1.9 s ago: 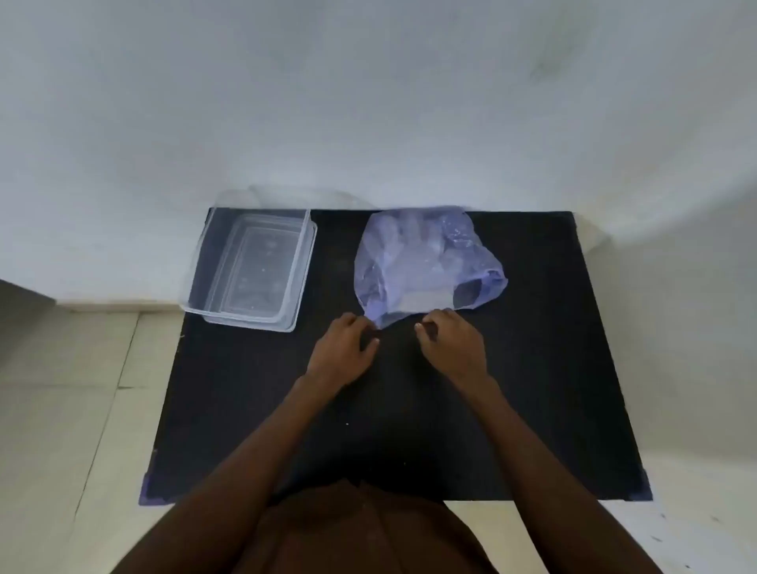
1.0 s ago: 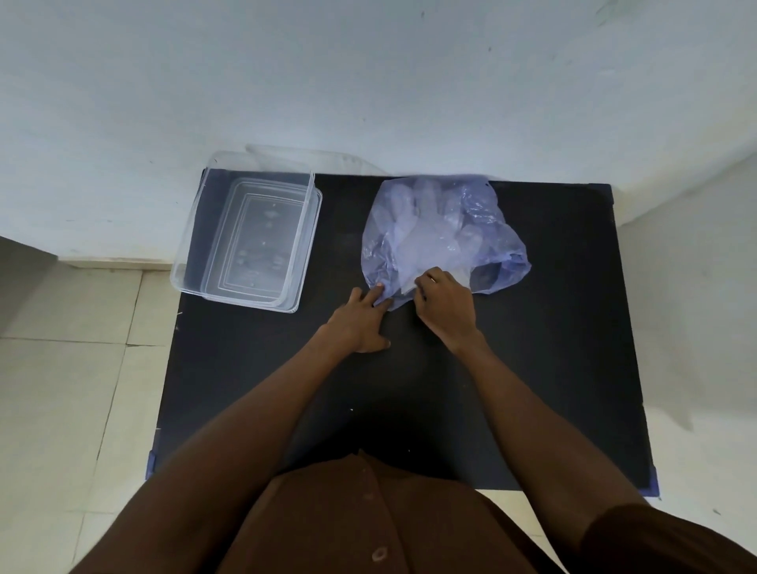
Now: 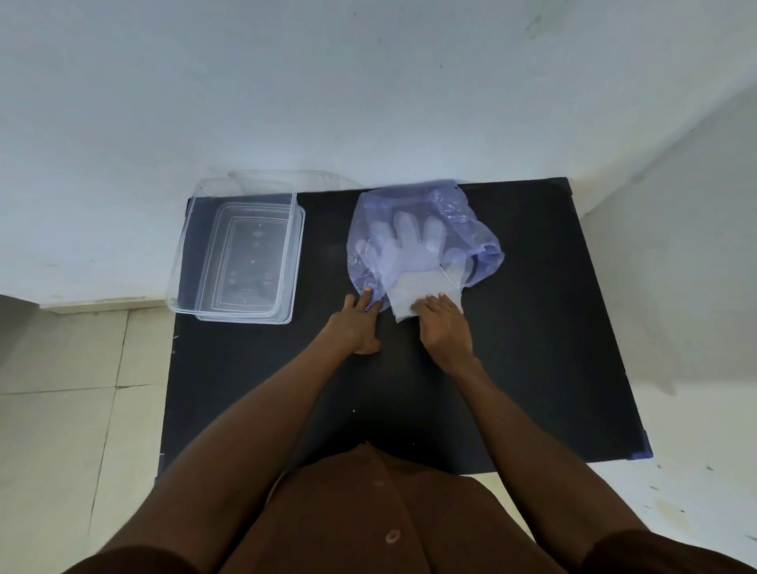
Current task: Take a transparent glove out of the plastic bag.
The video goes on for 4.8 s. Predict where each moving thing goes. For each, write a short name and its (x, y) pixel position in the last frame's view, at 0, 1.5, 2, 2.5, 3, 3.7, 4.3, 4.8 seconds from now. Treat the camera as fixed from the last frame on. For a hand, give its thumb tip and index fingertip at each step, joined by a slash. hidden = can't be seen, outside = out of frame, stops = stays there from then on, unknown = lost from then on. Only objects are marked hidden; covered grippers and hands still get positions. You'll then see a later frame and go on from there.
transparent plastic glove: (418, 270) (433, 357) (429, 366) (432, 368) (437, 361) (436, 365) (436, 364) (447, 359)
left hand: (376, 347)/(379, 296) (366, 340)/(378, 299) (355, 364)/(374, 340) (359, 419)/(383, 392) (373, 432)/(397, 405) (378, 428)/(398, 406) (379, 431)/(398, 403) (395, 393)/(402, 376)
right hand: (429, 317)/(420, 312) (415, 410)/(421, 396) (393, 408)/(410, 398) (407, 402)/(412, 414) (420, 396)/(421, 407) (435, 393)/(429, 390) (415, 404)/(421, 403) (456, 378)/(460, 372)

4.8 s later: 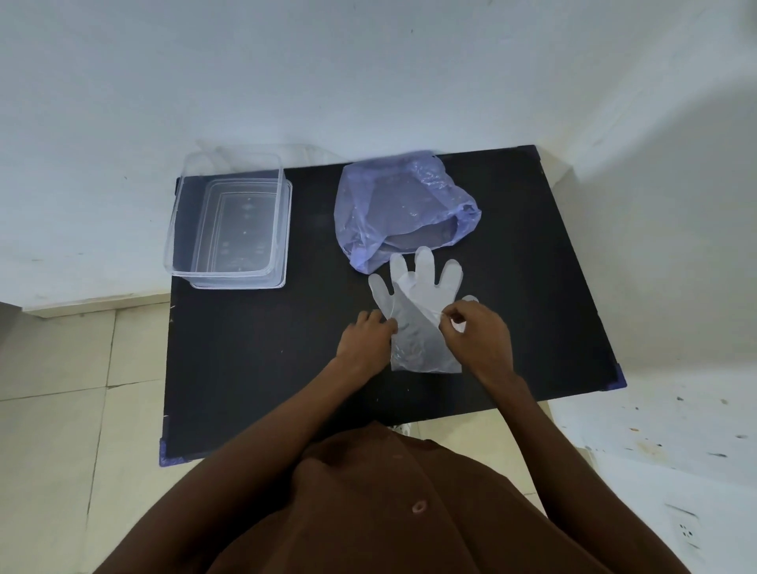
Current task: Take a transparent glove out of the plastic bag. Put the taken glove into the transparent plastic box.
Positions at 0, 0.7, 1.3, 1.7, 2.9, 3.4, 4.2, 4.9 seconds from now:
transparent plastic glove: (433, 296) (446, 275) (404, 279) (384, 303) (330, 294) (276, 302) (208, 211) (225, 210)
left hand: (388, 340)/(393, 326) (403, 327)/(410, 309) (381, 256)/(405, 257) (358, 292)/(380, 272) (291, 271)/(315, 269) (221, 273)/(268, 282) (163, 184)/(183, 179) (197, 205)/(208, 207)
right hand: (442, 315)/(446, 312) (461, 258)/(470, 255) (378, 328)/(384, 311) (418, 279)/(432, 262) (356, 273)/(362, 270) (291, 279)/(298, 249) (225, 192)/(221, 163) (239, 219)/(240, 200)

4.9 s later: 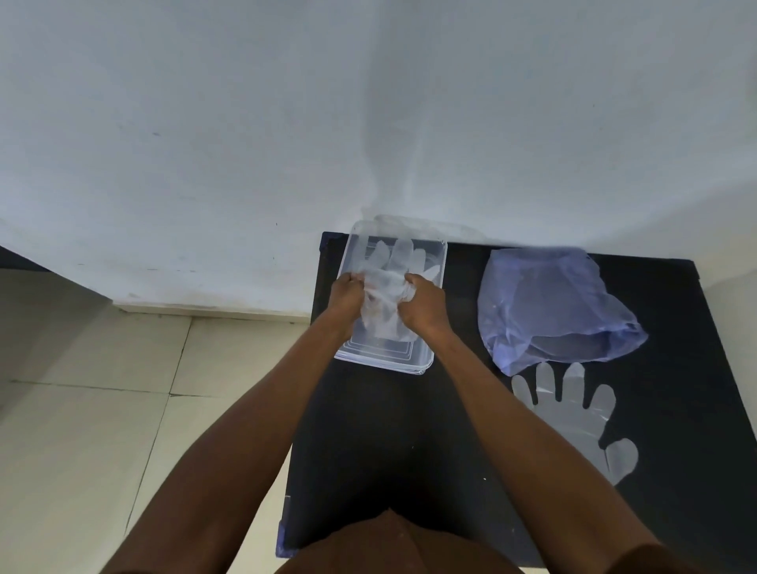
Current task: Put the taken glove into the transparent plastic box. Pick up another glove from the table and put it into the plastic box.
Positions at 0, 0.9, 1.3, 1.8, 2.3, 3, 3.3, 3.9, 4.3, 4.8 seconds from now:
transparent plastic glove: (570, 426) (570, 426) (570, 426) (570, 426) (570, 426) (570, 426) (559, 435) (550, 431) (545, 430) (543, 444)
left hand: (365, 281)/(369, 280) (361, 324)/(359, 304) (369, 330)/(372, 310) (369, 330)/(370, 310) (409, 310)/(407, 299) (542, 447)/(541, 439) (554, 483)/(541, 463) (555, 489)/(539, 465) (564, 484)/(556, 448) (570, 509)/(557, 456)
right hand: (404, 303)/(404, 280) (406, 313)/(423, 273) (398, 322)/(408, 296) (398, 322)/(410, 301) (443, 316)/(448, 302) (597, 468)/(597, 458) (607, 500)/(615, 501) (607, 490)/(616, 484) (617, 476)/(615, 465) (605, 481)/(591, 456)

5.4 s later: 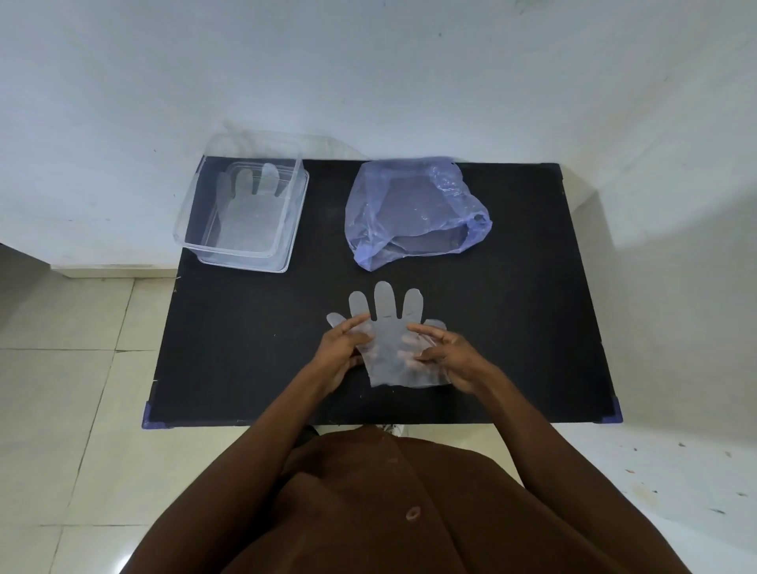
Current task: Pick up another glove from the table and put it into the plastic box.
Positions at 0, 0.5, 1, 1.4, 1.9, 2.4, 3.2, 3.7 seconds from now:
transparent plastic glove: (392, 341) (369, 324) (282, 225) (255, 193) (258, 203) (256, 211) (256, 211) (262, 212)
left hand: (373, 336)/(373, 317) (345, 313)/(342, 278) (254, 216)/(251, 181) (224, 192)/(219, 150) (237, 205)/(232, 179) (246, 220)/(235, 198) (232, 227)/(241, 206) (233, 235)/(245, 212)
right hand: (416, 360)/(404, 330) (375, 305)/(376, 285) (281, 206)/(287, 184) (257, 196)/(261, 166) (246, 215)/(261, 199) (232, 216)/(250, 208) (245, 209)/(262, 187) (251, 220)/(273, 209)

